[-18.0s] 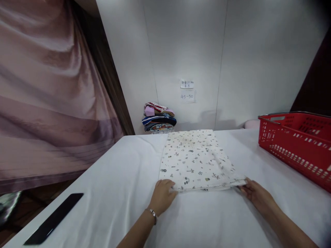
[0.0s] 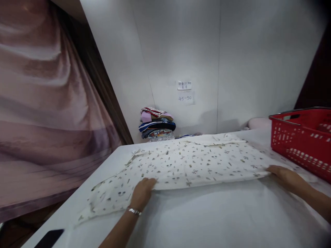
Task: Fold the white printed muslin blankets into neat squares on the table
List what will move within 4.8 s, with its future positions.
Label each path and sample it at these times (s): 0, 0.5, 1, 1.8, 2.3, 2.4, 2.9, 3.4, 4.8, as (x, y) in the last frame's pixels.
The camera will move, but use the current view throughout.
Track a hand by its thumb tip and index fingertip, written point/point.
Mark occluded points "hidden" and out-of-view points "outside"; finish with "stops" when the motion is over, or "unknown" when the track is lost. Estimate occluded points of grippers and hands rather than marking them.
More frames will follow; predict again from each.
white printed muslin blanket: (181, 164) (193, 207) (188, 200) (192, 204) (193, 205) (196, 206) (197, 206) (198, 203) (200, 204)
left hand: (146, 189)/(156, 183) (119, 240)/(136, 217) (218, 216)/(224, 213) (208, 199)/(210, 198) (202, 208)/(199, 205) (209, 207)/(207, 203) (214, 221)/(215, 217) (213, 225)/(206, 210) (209, 223)/(204, 204)
right hand: (272, 174)/(265, 173) (327, 243)/(308, 230) (284, 168)/(290, 172) (254, 169)/(251, 169) (252, 154)/(248, 156) (244, 167)/(239, 166) (221, 221)/(222, 224) (223, 232)/(211, 221) (225, 237)/(213, 228)

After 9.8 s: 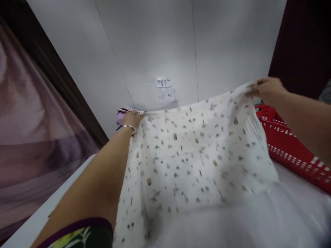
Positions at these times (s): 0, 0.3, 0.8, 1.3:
white printed muslin blanket: (189, 158) (153, 133) (182, 192) (175, 156)
left hand: (143, 116)/(140, 118) (119, 89)/(114, 88) outside (150, 135)/(144, 139)
right hand: (251, 87)/(252, 85) (265, 68)/(266, 61) unknown

